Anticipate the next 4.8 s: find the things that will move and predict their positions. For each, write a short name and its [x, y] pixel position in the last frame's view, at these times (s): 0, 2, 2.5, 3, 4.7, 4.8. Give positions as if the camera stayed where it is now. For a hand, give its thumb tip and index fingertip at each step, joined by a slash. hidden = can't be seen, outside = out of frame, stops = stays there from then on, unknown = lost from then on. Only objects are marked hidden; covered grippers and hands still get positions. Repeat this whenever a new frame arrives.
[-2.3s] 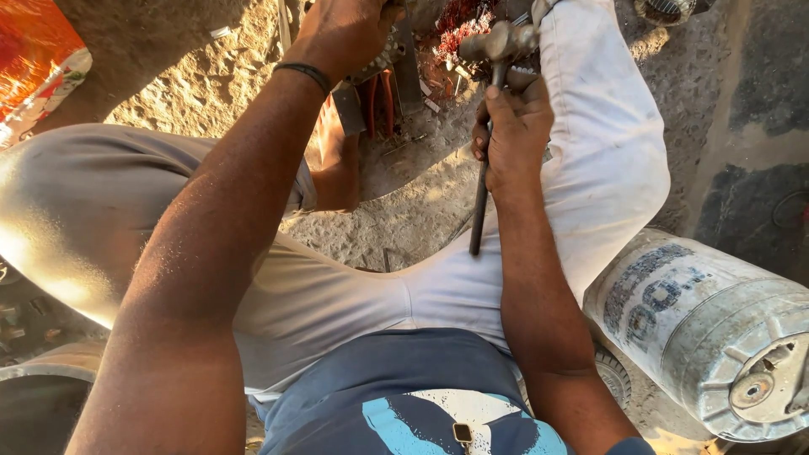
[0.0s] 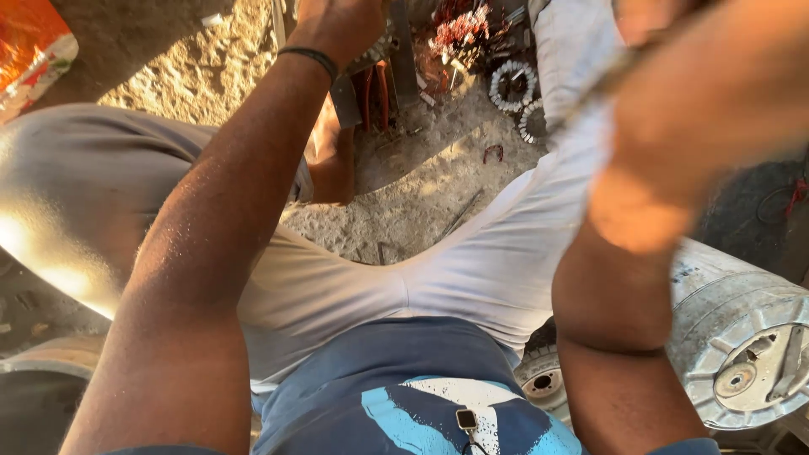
ball-peen hammer with metal handle: [632, 63] [477, 111] [475, 113] [478, 111] [489, 119] [491, 119]
right hand: outside [472, 78]/[477, 82] [468, 80]/[475, 85] [476, 78]/[481, 77] [494, 90]/[483, 87] [496, 89]/[484, 87]

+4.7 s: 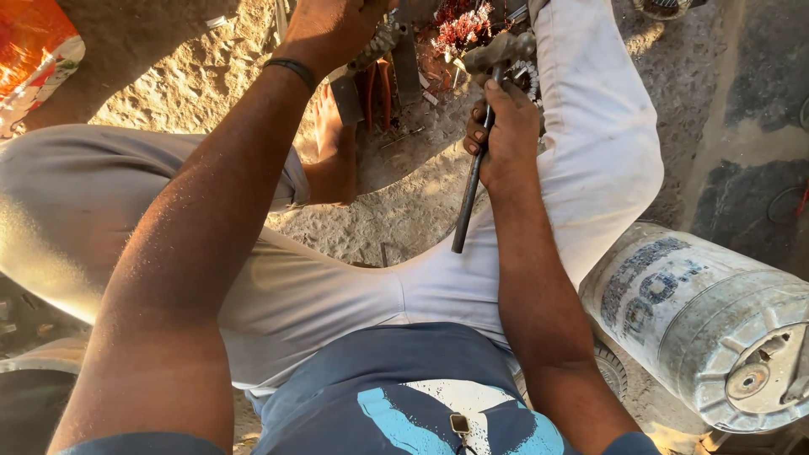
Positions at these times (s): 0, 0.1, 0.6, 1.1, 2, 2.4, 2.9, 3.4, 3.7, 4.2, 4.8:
ball-peen hammer with metal handle: [487, 119] [488, 119] [485, 121] [520, 63] outside [526, 67] [497, 125] [499, 126] [651, 58] [730, 79] [502, 119]
left hand: [367, 5]/outside [367, 3]/outside [350, 6]/outside [400, 17]/[402, 1] [402, 23]/outside outside outside [393, 5]/outside [396, 11]/[401, 8] [397, 13]/[398, 8] outside
right hand: [491, 89]/[480, 86] [493, 88]/[481, 86] [486, 90]/[474, 87] [518, 32]/[500, 11] [686, 13]/outside [525, 39]/[515, 67] [502, 89]/[485, 99] [503, 86]/[489, 88] [681, 14]/outside [791, 7]/outside [513, 71]/[512, 76]

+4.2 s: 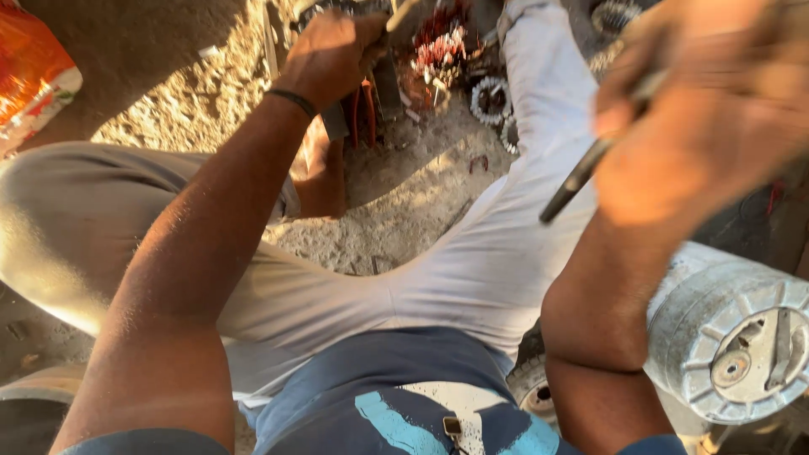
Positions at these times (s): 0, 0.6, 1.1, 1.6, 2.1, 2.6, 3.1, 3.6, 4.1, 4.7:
ball-peen hammer with metal handle: [651, 88] [479, 134] [476, 130] [633, 83] [480, 124] [505, 97] [478, 132] [636, 74] [478, 124] [508, 83]
thin metal punch rod: [391, 24] [382, 22] [375, 20] [402, 31] [396, 29] [372, 11] [373, 22] [400, 31] stops
left hand: [381, 44]/[382, 40] [367, 13]/[366, 16] [370, 40]/[368, 31] [384, 52]/[393, 57] [380, 54]/[386, 45] [372, 39]/[373, 31] [374, 45]/[366, 41] [384, 55]/[385, 44] [384, 51]/[386, 46] [385, 47]/[386, 35]
right hand: [686, 32]/[696, 12] [486, 91]/[486, 95] [478, 96]/[481, 102] [610, 50]/[621, 30] [484, 93]/[489, 95] [508, 75]/[506, 68] [480, 103]/[481, 106] [621, 55]/[629, 40] [481, 101]/[481, 95] [514, 63]/[516, 63]

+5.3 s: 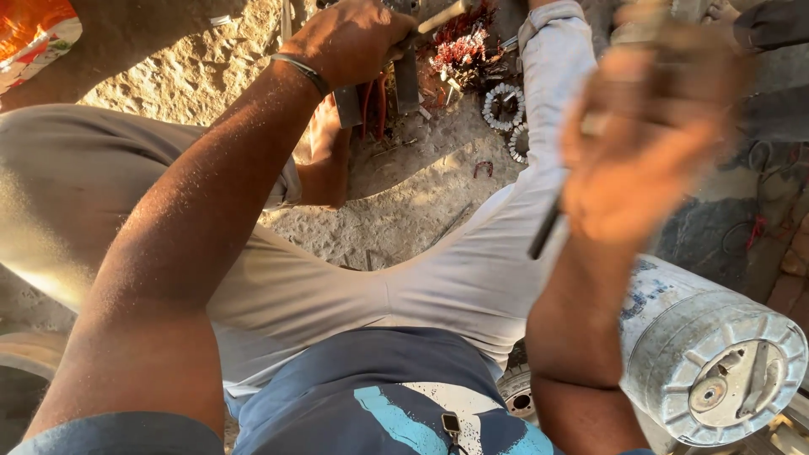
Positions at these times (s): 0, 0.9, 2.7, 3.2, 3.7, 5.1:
ball-peen hammer with metal handle: [604, 107] [491, 141] [483, 140] [483, 140] [554, 117] [496, 134]
thin metal punch rod: [422, 28] hidden hidden [395, 34] [428, 44] hidden
left hand: [398, 44]/[407, 39] [358, 4]/[352, 2] [398, 21]/[388, 21] [395, 44]/[392, 36] [411, 49]/[423, 40] [405, 29]/[402, 21]
right hand: [624, 71]/[631, 77] [493, 109]/[493, 113] [482, 103]/[488, 111] [484, 102]/[488, 112] [566, 85]/[571, 77] [507, 101]/[494, 100]

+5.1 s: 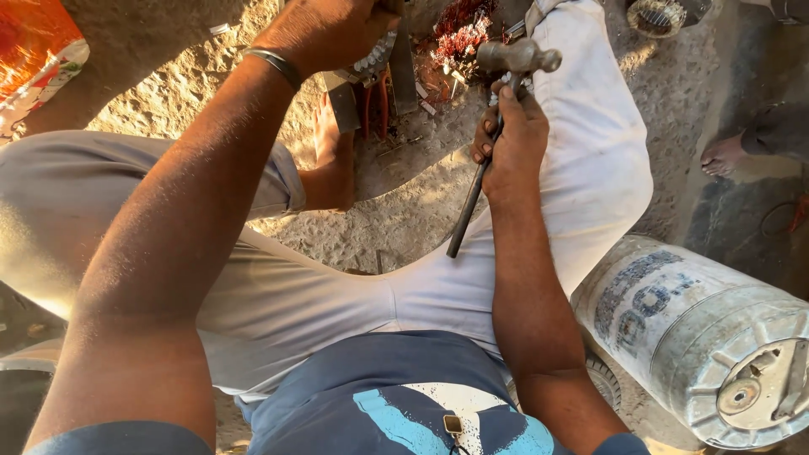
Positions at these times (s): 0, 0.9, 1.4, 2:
ball-peen hammer with metal handle: [498, 126] [595, 90] [580, 103] [495, 138]
thin metal punch rod: hidden [421, 22] [407, 20] [387, 9]
left hand: [396, 22]/[392, 13] [391, 41]/[409, 29] [387, 37]/[393, 32] [386, 28]/[384, 13]
right hand: [508, 91]/[495, 91] [622, 82]/[645, 50] [579, 88]/[585, 96] [501, 110]/[505, 112]

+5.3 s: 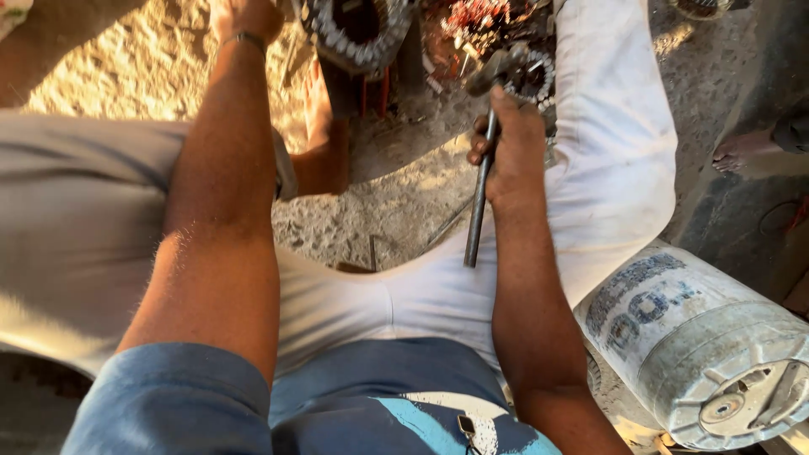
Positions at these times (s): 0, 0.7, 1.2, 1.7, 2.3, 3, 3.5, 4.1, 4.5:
ball-peen hammer with metal handle: [489, 136] [476, 130] [475, 131] [480, 129] [480, 126] [543, 98] [516, 59] [515, 77] [509, 75]
right hand: [498, 91]/[499, 105] [480, 89]/[479, 98] [481, 83]/[481, 91] [486, 81]/[488, 94] [486, 78]/[488, 87] [560, 76]/[566, 72] [514, 12]/[519, 13] [504, 85]/[507, 80] [498, 77]/[486, 71]

